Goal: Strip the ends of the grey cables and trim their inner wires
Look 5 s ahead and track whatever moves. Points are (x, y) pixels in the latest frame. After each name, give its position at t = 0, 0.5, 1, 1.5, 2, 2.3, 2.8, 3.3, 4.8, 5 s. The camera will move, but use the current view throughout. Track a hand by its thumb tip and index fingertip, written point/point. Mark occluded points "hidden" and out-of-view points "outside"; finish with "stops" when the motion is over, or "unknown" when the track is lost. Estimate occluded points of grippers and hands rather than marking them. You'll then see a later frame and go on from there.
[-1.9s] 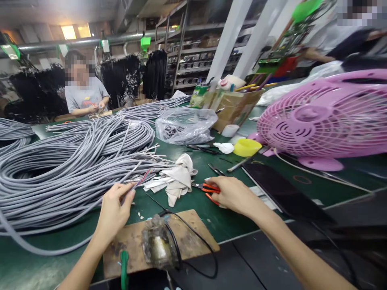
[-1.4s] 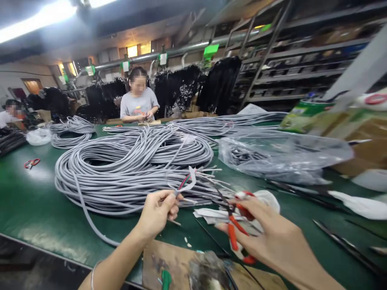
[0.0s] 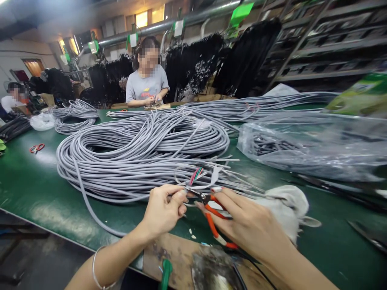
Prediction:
orange-handled scissors: (212, 209) (243, 195) (247, 196) (239, 199) (244, 195) (228, 202) (219, 217) (221, 223) stops
grey cable: (183, 190) (190, 193) (190, 202) (191, 190) (196, 195) (193, 200) (190, 198) (187, 200) (191, 205) (190, 206)
left hand: (195, 189)/(194, 199) (203, 196)/(199, 201) (210, 204)/(205, 186) (201, 188)/(201, 196) (210, 197)/(196, 196) (203, 202)/(199, 207) (186, 202)/(198, 217) (194, 202)/(192, 205) (199, 207)/(191, 208) (199, 207)/(192, 208)
right hand: (204, 201)/(209, 203) (212, 190)/(223, 198) (210, 191)/(223, 201) (204, 192)/(216, 202) (208, 190)/(222, 199) (203, 194)/(214, 201) (202, 206)/(212, 211) (208, 208)/(220, 226) (208, 217)/(211, 215) (206, 214)/(213, 216)

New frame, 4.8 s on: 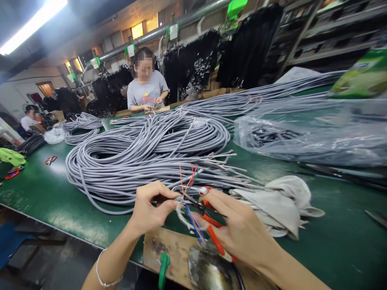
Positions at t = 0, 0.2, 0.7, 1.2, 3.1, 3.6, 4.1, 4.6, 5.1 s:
orange-handled scissors: (209, 215) (208, 216) (210, 222) (214, 221) hidden hidden hidden (254, 203) (254, 203)
grey cable: hidden hidden hidden hidden (188, 228) (183, 224) (222, 226) (188, 220) (192, 213)
thin black pick tool: hidden hidden hidden hidden hidden hidden (242, 197) (229, 200) (222, 204)
left hand: (184, 200)/(180, 202) (185, 200)/(181, 202) (194, 209)/(185, 208) (193, 209)/(182, 207) (194, 236)/(195, 216) (176, 229)/(175, 223) (222, 236)/(222, 233) (197, 229)/(197, 224) (192, 215)/(196, 220)
right hand: (193, 208)/(199, 208) (193, 207)/(201, 209) (190, 210)/(193, 208) (198, 205)/(207, 217) unknown

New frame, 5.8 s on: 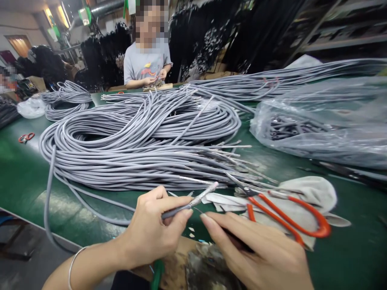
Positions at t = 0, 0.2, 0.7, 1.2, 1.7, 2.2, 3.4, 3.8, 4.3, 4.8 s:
grey cable: (180, 210) (180, 211) (182, 215) (181, 214) (183, 216) (175, 193) (184, 201) (185, 203) (183, 212) (179, 205)
thin black pick tool: (233, 238) (233, 237) (230, 232) (228, 241) (229, 241) (241, 239) (229, 233) (229, 230) (223, 240) (238, 236)
left hand: (186, 208)/(198, 201) (188, 210)/(200, 202) (192, 213)/(198, 212) (191, 211)/(197, 213) (192, 213)/(199, 215) (181, 195)/(184, 191) (186, 200)/(190, 202) (189, 201)/(192, 203) (193, 208)/(197, 209) (186, 202)/(189, 202)
right hand: (209, 217)/(205, 223) (207, 214)/(205, 224) (202, 211)/(197, 226) (205, 218)/(203, 229) (205, 216)/(203, 227) (213, 217)/(209, 225) (210, 212)/(204, 220) (210, 212)/(204, 218) (205, 214)/(200, 221) (215, 211)/(210, 223)

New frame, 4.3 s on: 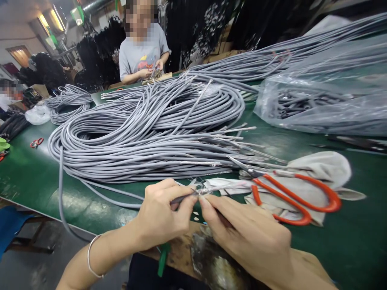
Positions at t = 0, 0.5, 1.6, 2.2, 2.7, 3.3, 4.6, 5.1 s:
grey cable: (184, 197) (180, 190) (180, 178) (185, 184) (187, 189) (183, 183) (182, 182) (186, 184)
thin black pick tool: (223, 217) (236, 212) (219, 251) (226, 205) (226, 204) (236, 208) (289, 225) (226, 204)
left hand: (193, 193)/(199, 193) (186, 187)/(190, 187) (183, 184)/(186, 184) (186, 184)/(187, 182) (193, 188)/(191, 186) (185, 182)/(187, 183) (182, 184)/(186, 188) (185, 182)/(190, 190)
right hand: (204, 196)/(201, 203) (213, 192)/(210, 204) (200, 212)/(208, 230) (205, 189)/(205, 201) (205, 188)/(206, 203) (214, 187)/(214, 201) (227, 198)/(224, 212) (204, 188)/(208, 207)

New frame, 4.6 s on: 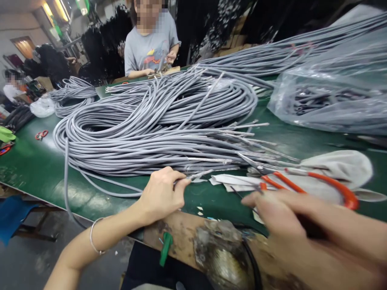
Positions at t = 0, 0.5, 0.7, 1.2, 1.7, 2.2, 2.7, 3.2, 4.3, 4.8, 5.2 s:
grey cable: (187, 179) (191, 180) (192, 186) (191, 181) (185, 176) (190, 179) (185, 172) (188, 176) (188, 175) (190, 176) (152, 145)
thin black pick tool: (302, 222) (234, 200) (234, 199) (235, 201) (236, 201) (238, 200) (241, 235) (230, 200) (237, 196) (237, 223) (245, 215)
left hand: (188, 180)/(190, 185) (191, 178)/(196, 187) (199, 183)/(202, 186) (195, 181)/(199, 183) (186, 180)/(187, 182) (189, 181)/(191, 180) (186, 174)/(190, 189) (203, 173)/(192, 192) (195, 172)/(191, 191) (192, 171)/(188, 188) (162, 148)/(160, 162)
right hand: (236, 193)/(231, 208) (211, 183)/(214, 203) (213, 183)/(216, 203) (212, 184)/(216, 206) unknown

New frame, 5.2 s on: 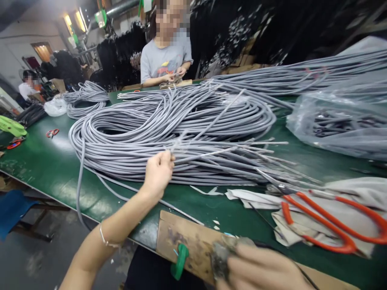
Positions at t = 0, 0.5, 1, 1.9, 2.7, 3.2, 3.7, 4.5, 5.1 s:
grey cable: (172, 151) (213, 188) (213, 195) (222, 202) (216, 191) (195, 184) (195, 175) (216, 186) (212, 187)
thin black pick tool: (283, 235) (294, 225) hidden hidden (271, 192) (258, 181) (269, 183) hidden hidden
left hand: (182, 156)/(179, 170) (218, 188)/(215, 191) (219, 195)/(219, 200) (229, 205)/(234, 199) (231, 195)/(188, 187) (197, 166)/(200, 175) (207, 178)/(202, 171) (213, 189)/(225, 189) (209, 189)/(221, 185)
right hand: (235, 259)/(221, 257) (258, 203)/(249, 200) (248, 202)/(244, 205) (250, 194)/(248, 210) (228, 200)/(226, 176) (209, 188)/(210, 185) (227, 179)/(224, 177) (256, 189)/(246, 193) (245, 197)/(236, 202)

